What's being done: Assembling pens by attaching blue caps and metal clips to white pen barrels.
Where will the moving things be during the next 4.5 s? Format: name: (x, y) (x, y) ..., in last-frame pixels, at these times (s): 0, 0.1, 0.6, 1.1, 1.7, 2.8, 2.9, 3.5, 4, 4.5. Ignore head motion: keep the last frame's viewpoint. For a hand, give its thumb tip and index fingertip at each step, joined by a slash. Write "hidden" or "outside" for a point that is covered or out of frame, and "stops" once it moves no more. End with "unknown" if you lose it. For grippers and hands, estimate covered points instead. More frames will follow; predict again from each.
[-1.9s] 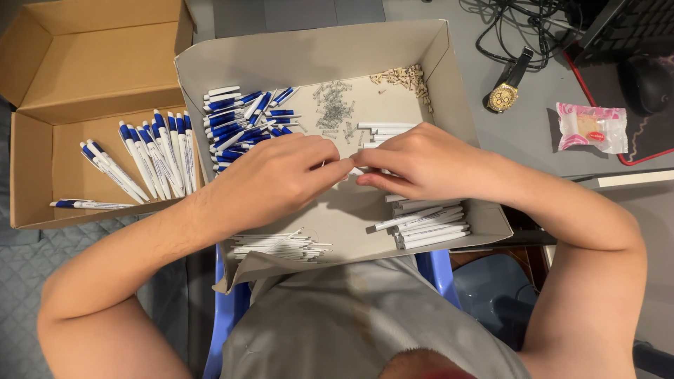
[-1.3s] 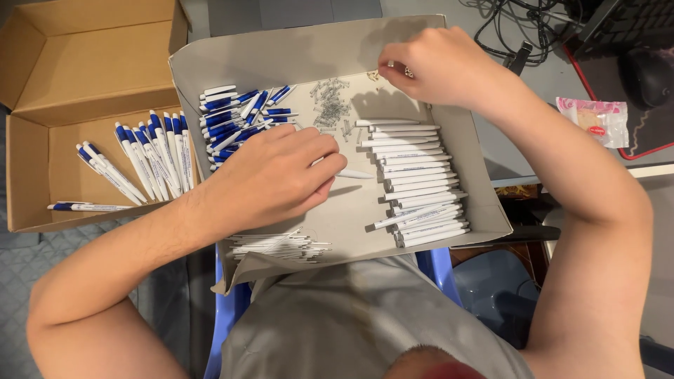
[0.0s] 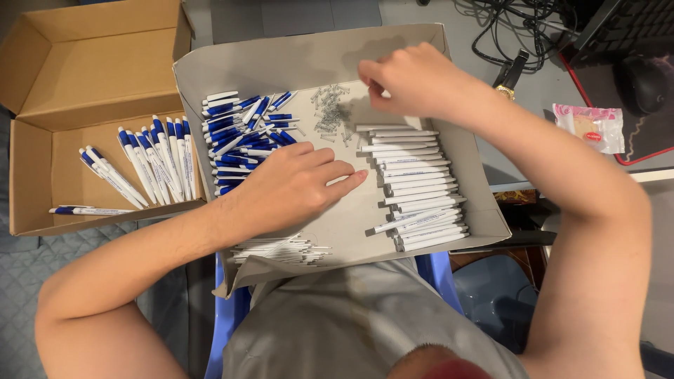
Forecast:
left hand: (330, 174)/(358, 173) (339, 177)/(357, 175) (342, 176)/(343, 182) (344, 181)/(343, 183) (341, 184)/(343, 184) (318, 176)/(309, 177) (306, 160)/(298, 160) (274, 108)/(270, 106) (281, 104)/(268, 104) (275, 103)/(270, 107)
right hand: (383, 88)/(385, 88) (365, 106)/(366, 97) (366, 149)/(361, 144) (364, 166)/(354, 170) (354, 182)/(350, 186) (355, 184)/(344, 187) (357, 185)/(343, 190) (354, 186)/(337, 189) (358, 193)/(340, 191) (358, 193)/(333, 187)

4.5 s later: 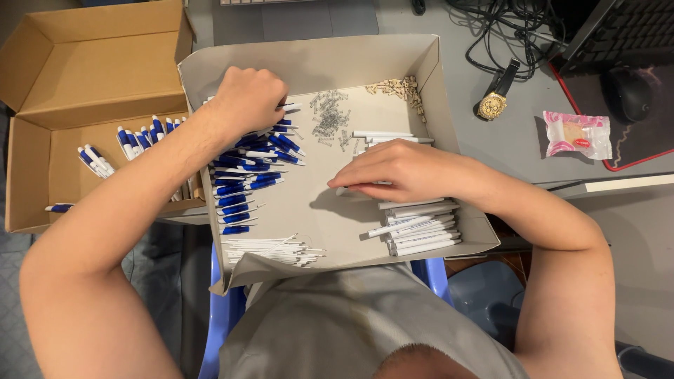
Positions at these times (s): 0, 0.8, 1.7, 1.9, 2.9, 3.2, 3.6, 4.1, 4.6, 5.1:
white pen barrel: (345, 189) (376, 153) (378, 158) (377, 160) (370, 170) (372, 170) (365, 175) (355, 178) (359, 177) (361, 177)
blue pen cap with white clicker: (284, 107) (312, 133) (333, 160) (333, 161) (336, 172) (340, 175) (313, 177) (295, 178) stops
left hand: (274, 105)/(269, 109) (311, 139)/(305, 127) (325, 156)/(323, 155) (325, 159)/(325, 157) (334, 173)/(347, 168) (343, 176)/(355, 171) (322, 179)/(336, 172) (302, 185)/(315, 178) (308, 191)/(321, 178) (311, 193)/(324, 179)
right hand: (355, 192)/(330, 186) (361, 153)/(340, 144) (358, 163)/(344, 153) (356, 167)/(343, 155) (351, 176)/(362, 168) (354, 175)/(363, 165) (375, 178)/(363, 167) (387, 183)/(378, 173) (388, 173)/(382, 178) (386, 176)/(380, 181)

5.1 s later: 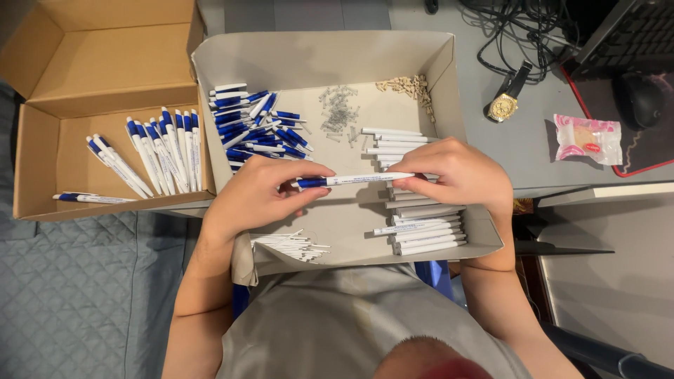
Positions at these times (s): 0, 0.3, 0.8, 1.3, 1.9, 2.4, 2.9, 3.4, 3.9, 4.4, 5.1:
right hand: (396, 178)/(390, 183) (393, 179)/(393, 187) (397, 181)/(401, 191) (406, 177)/(392, 172) (405, 172)/(394, 172) (399, 184)/(386, 170) (397, 174)/(385, 178) (398, 169)/(397, 187) (398, 170)/(389, 173) (396, 168)/(405, 186) (393, 172)/(392, 176)

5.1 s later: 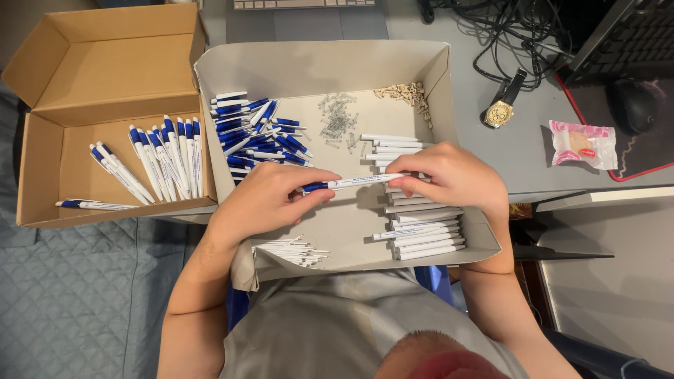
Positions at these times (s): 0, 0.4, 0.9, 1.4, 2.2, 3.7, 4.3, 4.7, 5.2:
white pen barrel: (370, 180) (369, 183) (371, 179) (369, 185) (380, 196) (377, 190) (378, 182) (376, 187) (376, 191)
blue pen cap with white clicker: (315, 186) (315, 191) (316, 189) (315, 192) (325, 202) (322, 197) (321, 190) (322, 193) (324, 196)
left hand: (325, 194)/(339, 183) (328, 198)/(342, 182) (328, 196)/(341, 183) (329, 199)/(342, 182) (324, 212)/(336, 198) (323, 208)/(336, 193) (320, 200)/(334, 191) (323, 205)/(335, 192) (324, 208)/(337, 192)
right hand: (393, 178)/(391, 182) (395, 174)/(401, 189) (394, 178)/(394, 184) (393, 178)/(407, 196) (414, 189)/(415, 210) (399, 186)/(411, 201) (398, 185)/(395, 185) (397, 186)/(397, 194) (397, 184)/(420, 206)

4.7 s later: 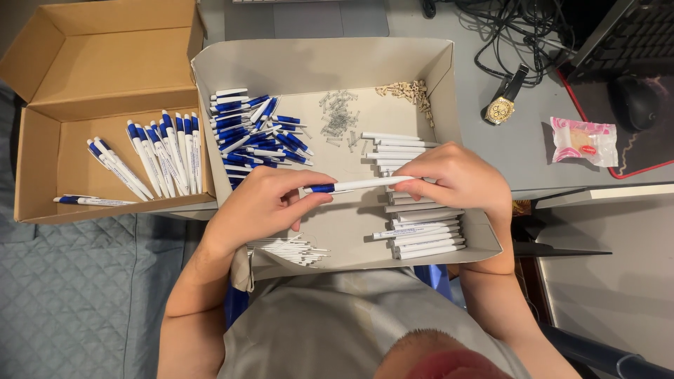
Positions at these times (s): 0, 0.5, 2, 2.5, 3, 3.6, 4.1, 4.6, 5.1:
right hand: (398, 182)/(397, 190) (397, 180)/(420, 202) (399, 177)/(386, 180) (398, 182)/(389, 187) (398, 183)/(391, 188) (397, 185)/(402, 195) (397, 184)/(408, 202) (397, 182)/(411, 203) (397, 178)/(383, 182)

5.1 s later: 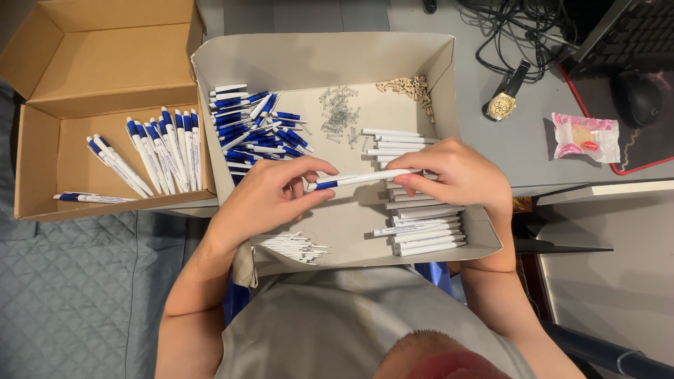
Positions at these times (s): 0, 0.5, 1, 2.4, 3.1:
blue pen cap with white clicker: (324, 185) (327, 182) (322, 175) hidden (111, 72)
left hand: (326, 197)/(335, 177) (323, 189)/(332, 173) (325, 184)/(329, 167) (111, 75)/(116, 81) (118, 71)/(118, 70)
right hand: (399, 173)/(384, 177) (398, 174)/(392, 183) stops

